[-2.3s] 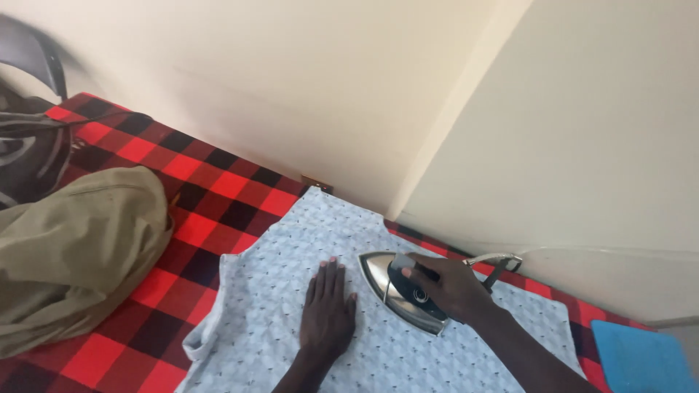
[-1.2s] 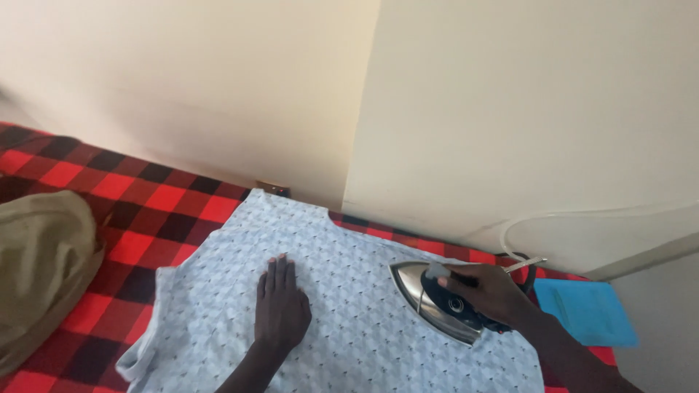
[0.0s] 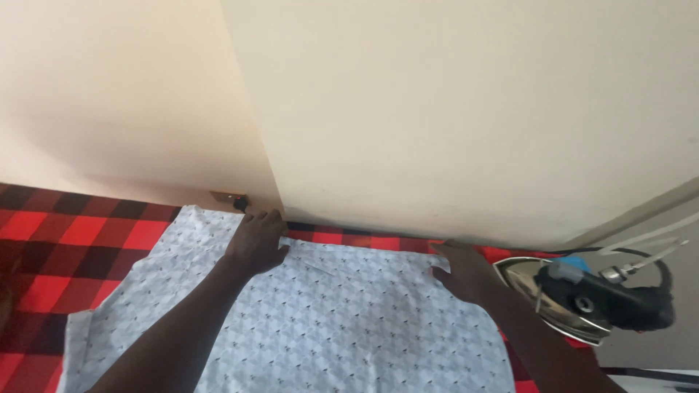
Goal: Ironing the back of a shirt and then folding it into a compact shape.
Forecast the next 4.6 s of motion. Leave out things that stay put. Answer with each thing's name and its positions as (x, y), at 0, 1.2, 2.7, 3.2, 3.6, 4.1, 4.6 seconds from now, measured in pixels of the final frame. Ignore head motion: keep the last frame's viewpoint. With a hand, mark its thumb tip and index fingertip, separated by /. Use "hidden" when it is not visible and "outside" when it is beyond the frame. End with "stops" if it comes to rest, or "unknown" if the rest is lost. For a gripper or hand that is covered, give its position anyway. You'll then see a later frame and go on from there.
steam iron with chrome base and black handle: (573, 297) (573, 297) (573, 297) (573, 297) (573, 297) (557, 301) (518, 295)
light blue patterned shirt: (311, 327) (278, 333) (303, 373) (281, 390) (278, 378) stops
left hand: (286, 247)/(285, 233) (383, 299)/(369, 263) (305, 343)/(278, 311) (236, 363)/(194, 333) (320, 342)/(298, 303) (357, 349)/(332, 306) (356, 345)/(332, 303)
right hand: (433, 269)/(431, 245) (412, 309)/(421, 269) outside/(424, 364) outside/(370, 366) outside/(456, 342) (570, 289)/(565, 263) (520, 280)/(509, 241)

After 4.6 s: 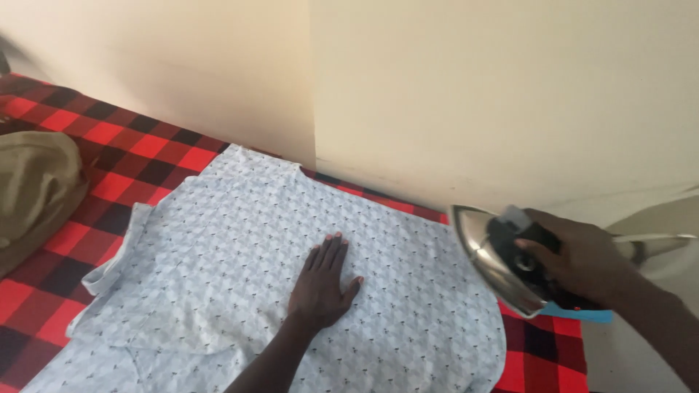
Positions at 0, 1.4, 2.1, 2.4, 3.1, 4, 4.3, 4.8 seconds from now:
steam iron with chrome base and black handle: (519, 260) (446, 248) (468, 297) (460, 306) (372, 279) (294, 224) (285, 226) (230, 218)
left hand: (360, 278)/(345, 240) (336, 264)/(326, 241) (334, 265)/(327, 242) (316, 264)/(298, 236) (282, 266)/(263, 238) (216, 253)/(193, 225) (207, 251)/(177, 226) (195, 248)/(164, 225)
right hand: (522, 244)/(519, 210) (450, 234)/(455, 208) (483, 298)/(464, 276) (474, 314)/(451, 285) (371, 279)/(351, 253) (263, 198)/(271, 177) (244, 198)/(252, 188) (175, 181)/(190, 181)

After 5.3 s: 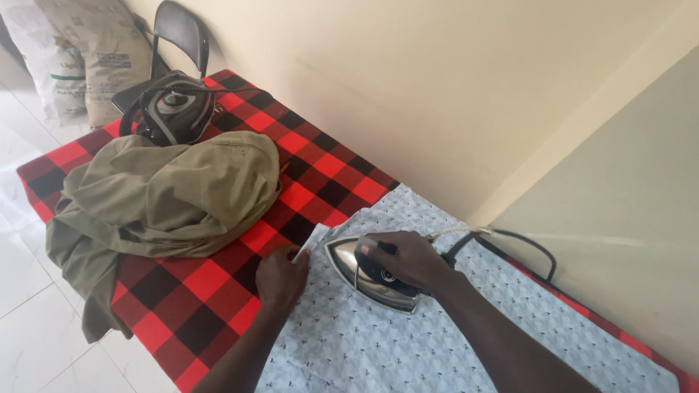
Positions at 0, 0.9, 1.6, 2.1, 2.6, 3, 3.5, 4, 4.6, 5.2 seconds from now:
steam iron with chrome base and black handle: (377, 272) (413, 272) (529, 357) outside outside stops
light blue patterned shirt: (426, 327) (432, 332) (451, 345) (451, 345) (451, 345) (454, 333) (449, 336) (455, 367) outside (415, 365)
left hand: (310, 253)/(304, 253) (321, 276)/(331, 249) (444, 326)/(441, 292) (448, 330)/(440, 295) (489, 324)/(475, 293) (398, 218)/(371, 195) (373, 194)/(363, 191) (304, 285)/(284, 274) (246, 318)/(234, 333) outside
right hand: (364, 246)/(359, 234) (404, 240)/(403, 234) (545, 344)/(529, 325) outside (641, 366)/(643, 342) (613, 351)/(609, 351) (560, 329)/(589, 317) (396, 333)/(410, 308) outside outside

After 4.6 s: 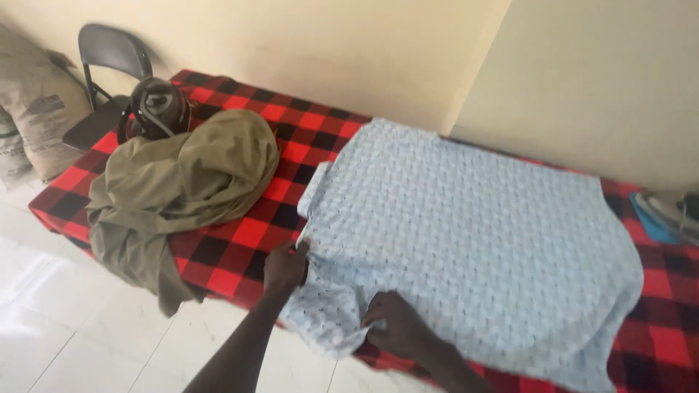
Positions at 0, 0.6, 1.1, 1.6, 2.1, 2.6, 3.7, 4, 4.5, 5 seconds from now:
light blue patterned shirt: (464, 251) (442, 240) (447, 246) (441, 243) (437, 243) (433, 232) (433, 233) (438, 230) (435, 232) (438, 241)
left hand: (307, 239)/(299, 258) (470, 345)/(471, 316) (603, 392)/(603, 372) outside outside (568, 254)/(544, 242) (617, 272)/(600, 265) (624, 258)/(614, 260) (627, 282)/(622, 271) (643, 377)/(596, 345)
right hand: (366, 332)/(363, 328) (592, 353)/(624, 352) (613, 370)/(616, 365) (632, 346)/(635, 346) (622, 291)/(625, 293) (576, 284)/(574, 280) (641, 290)/(643, 283) (642, 278)/(644, 274) (645, 282)/(644, 280) (629, 289)/(627, 296)

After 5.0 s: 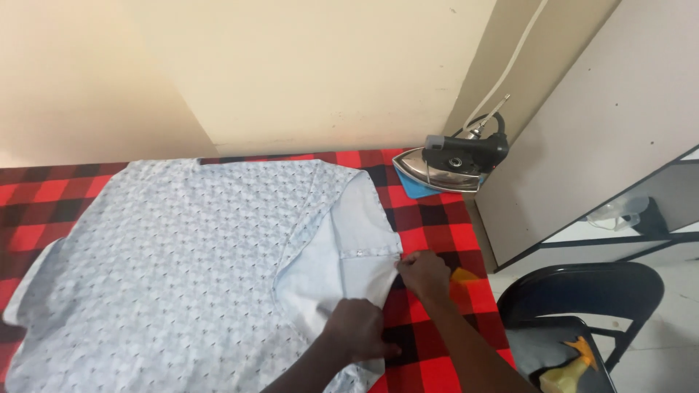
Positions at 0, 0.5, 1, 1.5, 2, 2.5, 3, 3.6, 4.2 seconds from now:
light blue patterned shirt: (208, 284) (196, 294) (200, 297) (196, 293) (195, 294) (209, 292) (207, 282) (220, 240) (218, 227)
left hand: (400, 353)/(368, 334) (375, 390)/(374, 381) outside/(385, 392) outside (390, 367)/(386, 374) (384, 318)/(391, 304) (346, 240)/(346, 232) (342, 185)/(339, 175) (348, 155)/(349, 161)
right hand: (396, 262)/(402, 267) (391, 326)/(389, 324) (397, 358)/(393, 359) (392, 333)/(397, 335) (409, 302)/(410, 299) (397, 257)/(401, 261) (391, 237)/(390, 221) (367, 201)/(360, 190) (339, 200)/(351, 205)

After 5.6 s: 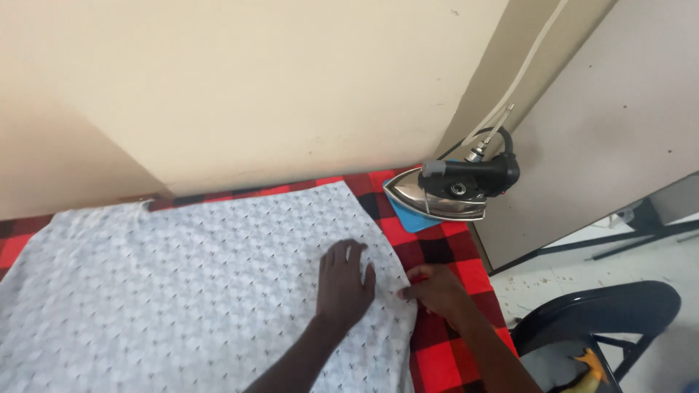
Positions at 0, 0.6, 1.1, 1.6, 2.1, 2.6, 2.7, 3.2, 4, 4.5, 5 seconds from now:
light blue patterned shirt: (208, 311) outside outside outside outside outside outside outside (192, 379) outside outside
left hand: (369, 264)/(366, 248) (382, 366)/(381, 343) outside/(365, 371) outside outside outside outside outside outside outside outside
right hand: (397, 295)/(404, 283) (399, 359)/(400, 354) (402, 389)/(407, 390) outside outside outside outside outside/(369, 360) (185, 387)/(213, 336) outside outside

